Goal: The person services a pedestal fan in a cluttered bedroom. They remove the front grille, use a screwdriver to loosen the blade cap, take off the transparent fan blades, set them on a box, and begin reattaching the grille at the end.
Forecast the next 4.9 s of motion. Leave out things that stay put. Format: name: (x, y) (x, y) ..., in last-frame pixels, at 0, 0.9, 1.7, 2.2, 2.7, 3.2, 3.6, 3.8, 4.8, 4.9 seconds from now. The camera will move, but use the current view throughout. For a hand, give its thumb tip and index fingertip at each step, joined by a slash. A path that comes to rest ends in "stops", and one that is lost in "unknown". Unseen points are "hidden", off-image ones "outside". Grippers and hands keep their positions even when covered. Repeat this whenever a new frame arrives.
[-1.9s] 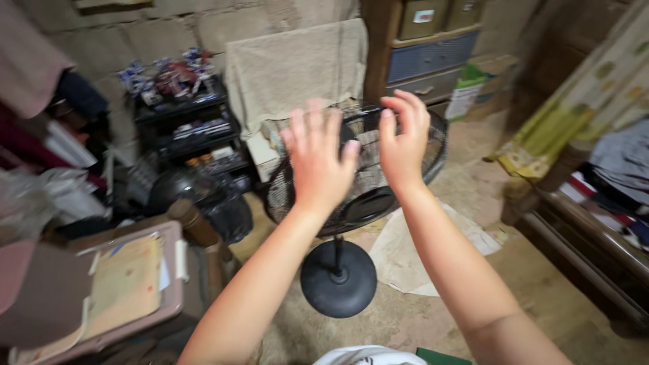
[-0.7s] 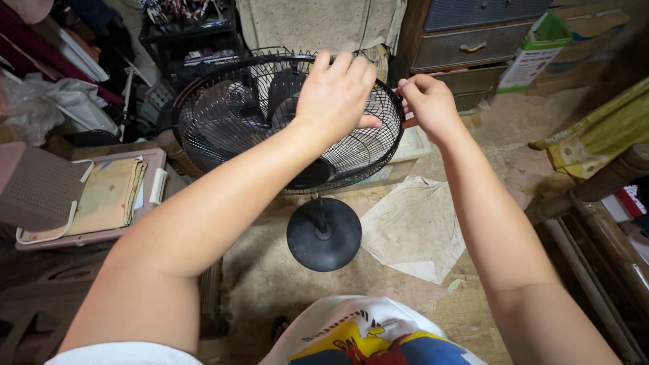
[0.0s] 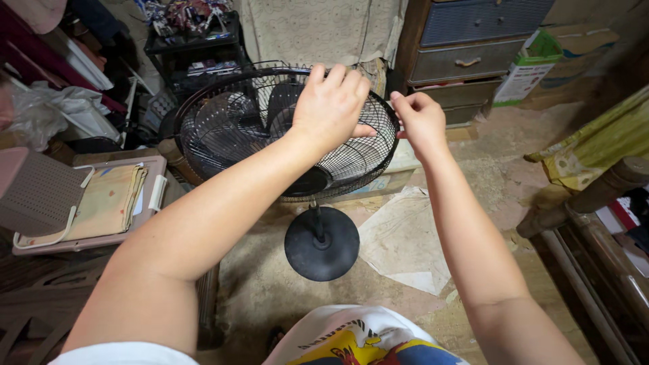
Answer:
black pedestal fan: (287, 134) (286, 136) (284, 140) (269, 147) (272, 146) (279, 144) (275, 144) (272, 144) (260, 147) (261, 148)
left hand: (369, 138)/(357, 87) (375, 138)/(364, 88) (381, 140)/(382, 99) (326, 204)/(345, 201) (304, 198)/(320, 178) stops
right hand: (396, 94)/(397, 109) (405, 103)/(397, 124) (422, 117)/(401, 127) (380, 176)/(368, 173) (392, 183)/(379, 181) (393, 181)/(383, 177) (391, 186)/(381, 187) (388, 190)/(380, 193) (386, 186)/(373, 183) (387, 187)/(374, 182)

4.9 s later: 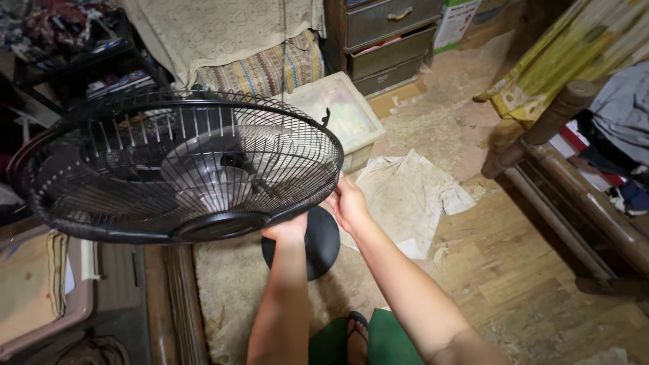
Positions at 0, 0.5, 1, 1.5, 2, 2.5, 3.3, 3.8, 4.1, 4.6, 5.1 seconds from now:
black pedestal fan: (182, 167) (188, 167) (226, 159) (284, 133) (288, 130) (280, 129) (286, 132) (276, 147) (274, 145) (271, 141) (275, 133)
left hand: (254, 210)/(266, 181) (260, 213)/(270, 184) (251, 220)/(258, 195) (197, 223)/(210, 207) (169, 224)/(182, 208) (158, 204)/(174, 194) (175, 207)/(189, 192) (150, 200)/(166, 187) (152, 201)/(166, 182) (130, 216)/(177, 201) (143, 223)/(177, 209)
right hand: (340, 172)/(325, 169) (341, 187)/(330, 180) (335, 188)/(312, 188) (314, 200)/(291, 198) (291, 199)/(267, 190) (283, 199)/(261, 180) (278, 201)/(260, 180) (277, 202)/(263, 180) (274, 203)/(260, 179) (263, 190)/(239, 173) (294, 209)/(272, 207)

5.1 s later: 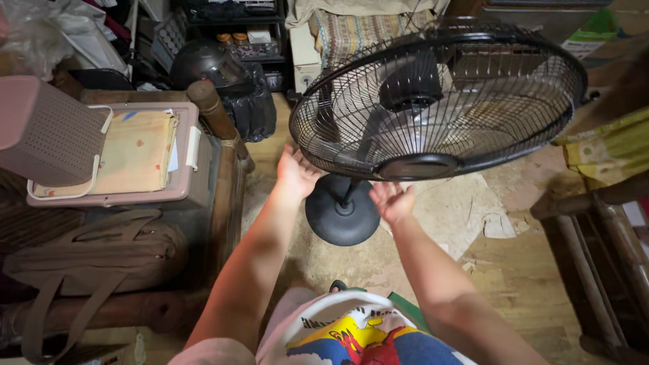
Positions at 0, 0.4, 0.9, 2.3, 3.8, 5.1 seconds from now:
black pedestal fan: (436, 103) (445, 118) (445, 118) hidden hidden hidden
black box lid with white inside: hidden hidden hidden hidden outside (144, 140)
left hand: (287, 140)/(312, 139) (229, 151)/(236, 145) (137, 83)/(143, 78) outside (159, 3)/(163, 8) (143, 143)/(149, 146)
right hand: (416, 179)/(392, 169) (283, 183)/(280, 188) (198, 115)/(199, 115) (221, 4)/outside (223, 16)/(224, 15) (154, 137)/(150, 129)

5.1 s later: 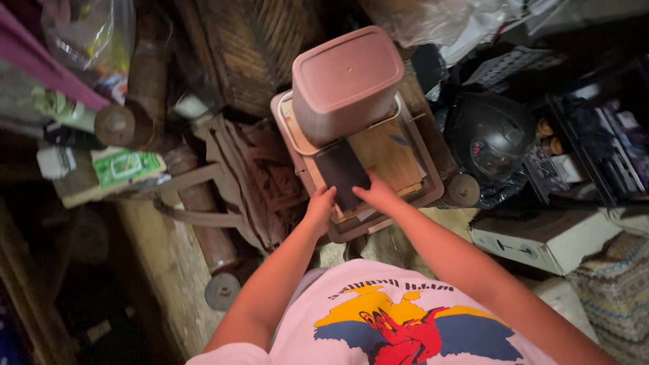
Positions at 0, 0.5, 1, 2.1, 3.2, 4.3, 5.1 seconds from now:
black box lid with white inside: (342, 174) (356, 161) (394, 162) (337, 182) (351, 180) (309, 185) (309, 185)
small box tray of tools: hidden (333, 162) (351, 173) (387, 156) (356, 190) stops
small black screwdriver: hidden hidden hidden hidden (425, 149) outside outside
left hand: (338, 181)/(339, 178) (345, 175)/(335, 165) (356, 191)/(349, 182) (327, 181)/(307, 170) (345, 188)/(334, 170) (369, 357)/(376, 352) outside
right hand: (349, 187)/(358, 169) (368, 176)/(378, 162) (408, 165)/(410, 153) (405, 157)/(404, 154) (418, 149)/(426, 145) outside outside

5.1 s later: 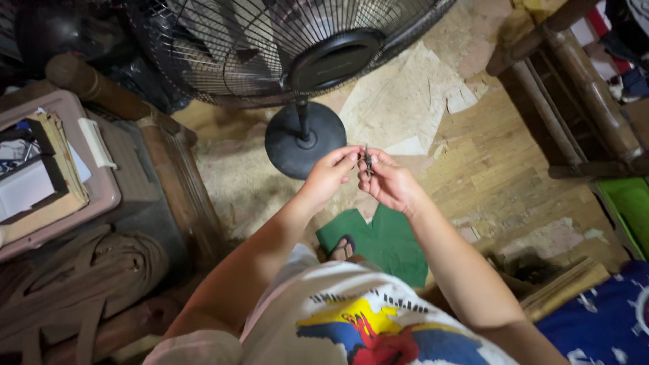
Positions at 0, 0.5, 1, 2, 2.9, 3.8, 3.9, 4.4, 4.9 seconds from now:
black pedestal fan: (299, 35) (299, 35) (298, 66) (301, 84) (294, 74) (296, 62) (299, 59) stops
small black screwdriver: (367, 163) (362, 107) (341, 73) (340, 84) (338, 83) (342, 74) (342, 74) (346, 76) (349, 77)
left hand: (352, 155)/(359, 149) (311, 74)/(310, 68) (296, 54)/(298, 45) (308, 59)/(311, 59) (315, 58)/(315, 53) (325, 54)/(322, 51) (328, 54)/(323, 49) stops
right hand: (375, 157)/(364, 153) (368, 102)/(361, 104) (343, 79)/(339, 73) (336, 87)/(343, 79) (335, 86)/(340, 78) (340, 81)/(348, 81) (348, 72)/(358, 78) (345, 81)/(353, 78) (344, 80)/(354, 75)

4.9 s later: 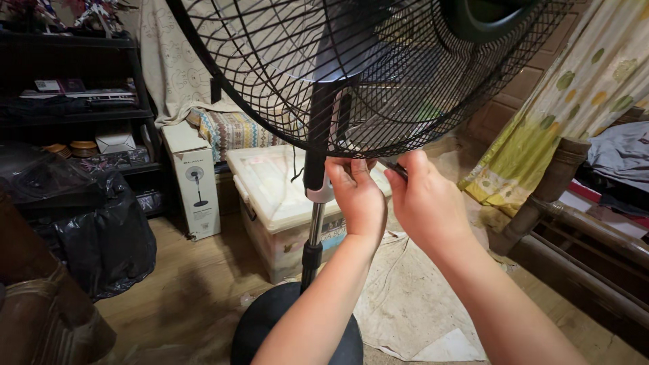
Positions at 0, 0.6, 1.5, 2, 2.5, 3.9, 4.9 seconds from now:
black pedestal fan: (360, 56) (358, 60) (361, 61) (365, 59) (377, 62) (371, 72) (360, 79)
left hand: (358, 157)/(354, 155) (358, 157)/(354, 158) (358, 159)/(368, 160) (365, 156)/(374, 153) (373, 156)/(380, 160) (371, 161)/(364, 156) (373, 163)/(366, 151)
right hand: (389, 173)/(404, 163) (383, 175)/(407, 163) (399, 159)/(396, 175) (396, 175)/(403, 174) (396, 167)/(414, 168) (415, 168)/(400, 186) (396, 176)/(406, 171)

